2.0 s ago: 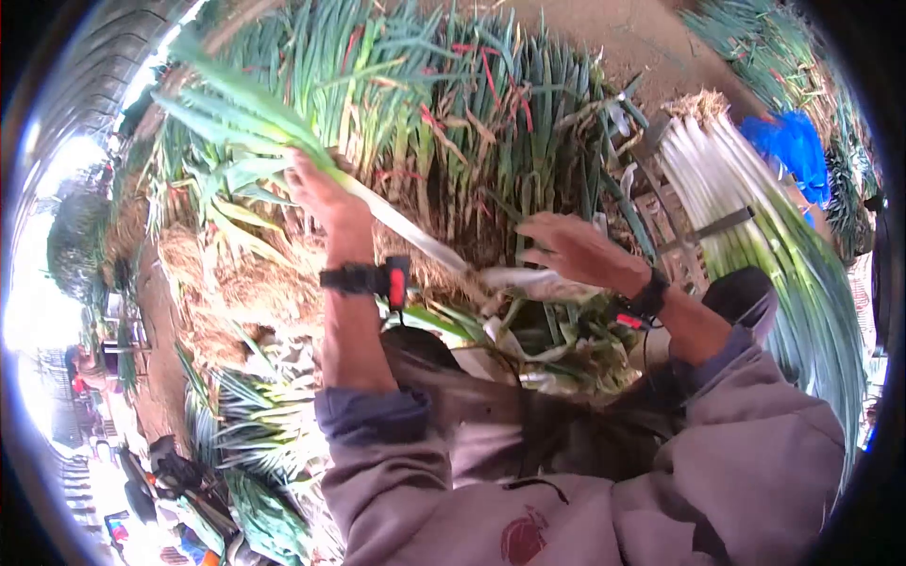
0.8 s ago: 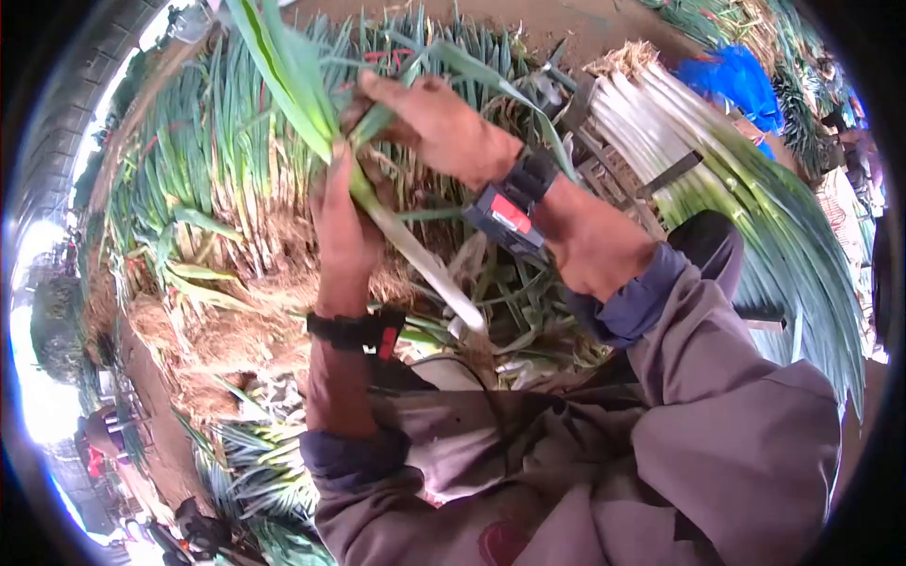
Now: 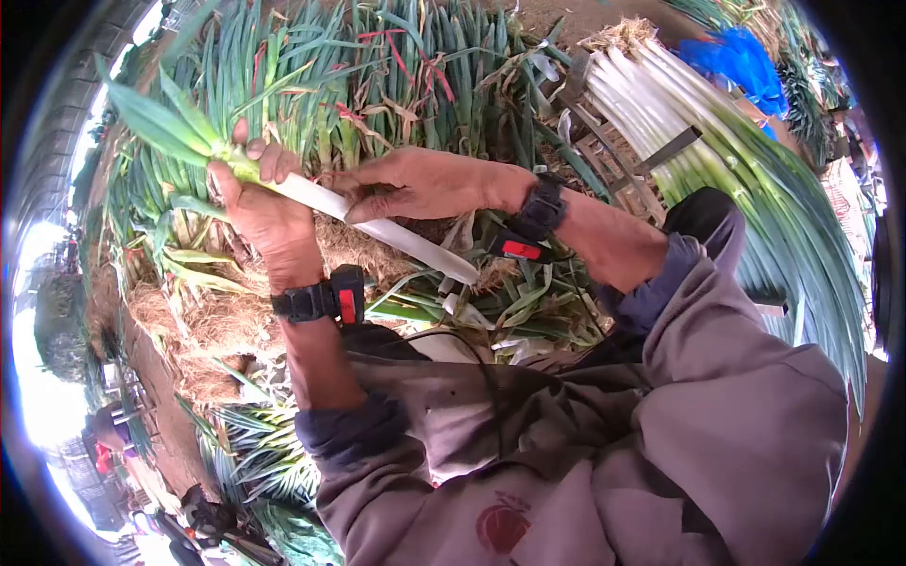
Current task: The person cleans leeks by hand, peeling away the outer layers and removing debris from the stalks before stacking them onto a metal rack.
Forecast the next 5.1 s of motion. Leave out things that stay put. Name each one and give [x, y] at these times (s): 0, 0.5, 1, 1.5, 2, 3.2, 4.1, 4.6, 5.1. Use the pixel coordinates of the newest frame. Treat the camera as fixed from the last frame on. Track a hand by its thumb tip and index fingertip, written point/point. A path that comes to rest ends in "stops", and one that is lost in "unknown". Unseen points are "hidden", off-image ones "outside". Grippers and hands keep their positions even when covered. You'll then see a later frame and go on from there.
leek with straight white stalk: [269, 175] [240, 201] [477, 86] [778, 56] hidden [732, 149] [741, 156] [734, 150] hidden
left hand: [202, 172]/[239, 124] [194, 198]/[201, 181] [383, 79]/[443, 59] [446, 50]/[471, 50] unknown
right hand: [362, 210]/[347, 181] [483, 242]/[482, 231] [569, 71]/[513, 48] [818, 81]/[793, 76] unknown

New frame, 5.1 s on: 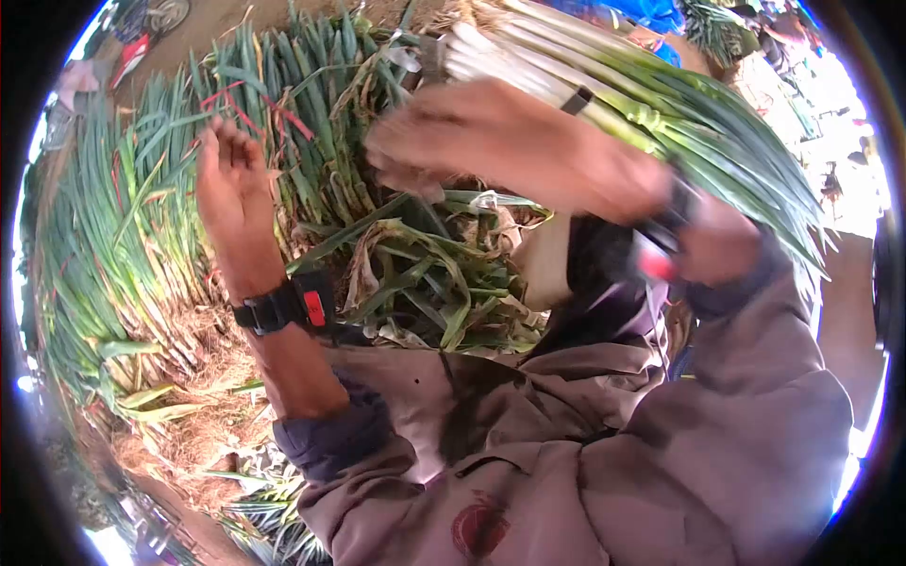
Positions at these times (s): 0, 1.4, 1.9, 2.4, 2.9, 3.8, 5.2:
leek with curved stalk and bushy roots: hidden [350, 200] [306, 163] [310, 240] [240, 289] [194, 316] [191, 296]
left hand: [210, 132]/[223, 120] [181, 300]/[192, 277] [186, 269]/[196, 251] [177, 283]/[185, 269] [140, 283]/[170, 238] [133, 308]/[149, 276] [152, 292]/[151, 263]
right hand: [399, 157]/[399, 155] [384, 231]/[366, 226] [329, 187]/[314, 188] [321, 267]/[328, 267] [325, 360]/[302, 331] [186, 297]/[182, 292] [242, 319]/[224, 306]

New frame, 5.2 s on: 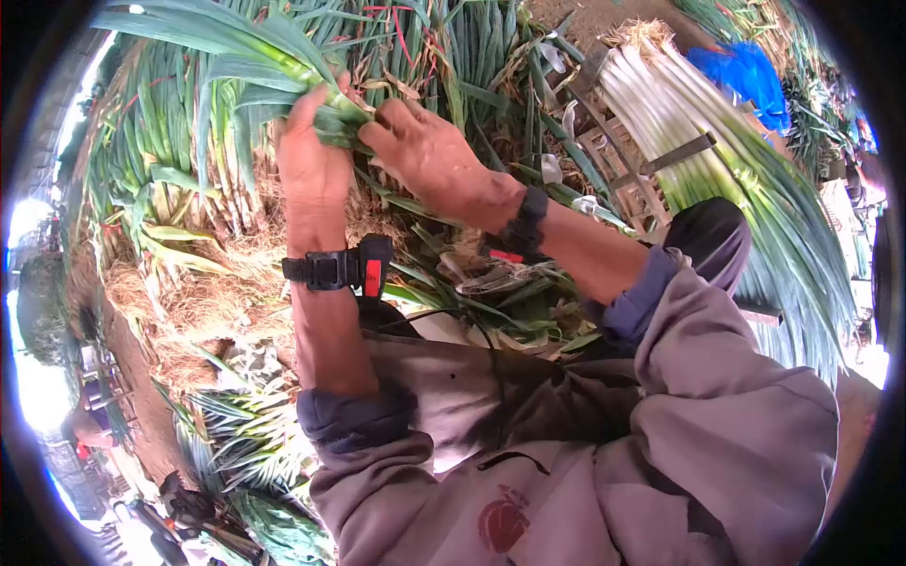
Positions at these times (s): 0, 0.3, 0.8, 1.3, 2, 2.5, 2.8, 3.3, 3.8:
leek with curved stalk and bushy roots: [347, 113] [363, 122] [286, 125] [273, 160] [245, 221] [277, 179] [282, 151] [326, 110] [353, 153]
peeled white leek sheath: hidden hidden [451, 191] [477, 263] [405, 239] [490, 270] [522, 83] hidden hidden
left hand: [313, 84]/[318, 68] [290, 88]/[312, 74] [273, 113]/[272, 100] [223, 138]/[244, 122] [208, 201]/[223, 203] [230, 167]/[255, 170] [227, 139]/[257, 132] [284, 107]/[346, 106] [283, 114]/[333, 98]
right hand: [381, 163]/[377, 139] [368, 116]/[378, 104] [461, 178]/[461, 175] [499, 252]/[509, 255] [429, 258]/[446, 247] [547, 313]/[561, 306] [572, 180]/[570, 172] [315, 82]/[325, 77] [316, 129]/[322, 116]

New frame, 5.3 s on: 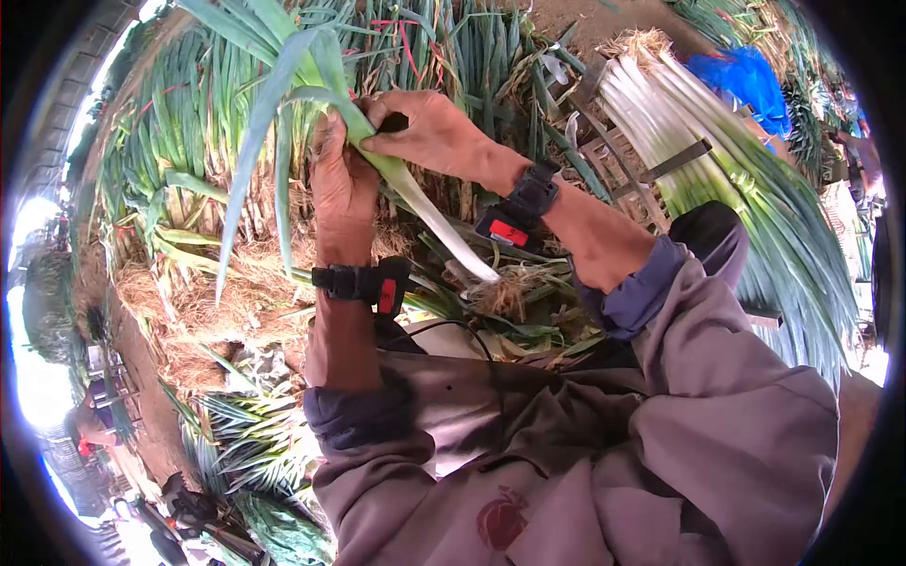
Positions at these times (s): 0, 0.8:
leek with curved stalk and bushy roots: [379, 158] [250, 186]
left hand: [336, 113]/[348, 100] [211, 167]/[217, 157]
right hand: [369, 147]/[374, 128] [518, 238]/[511, 222]

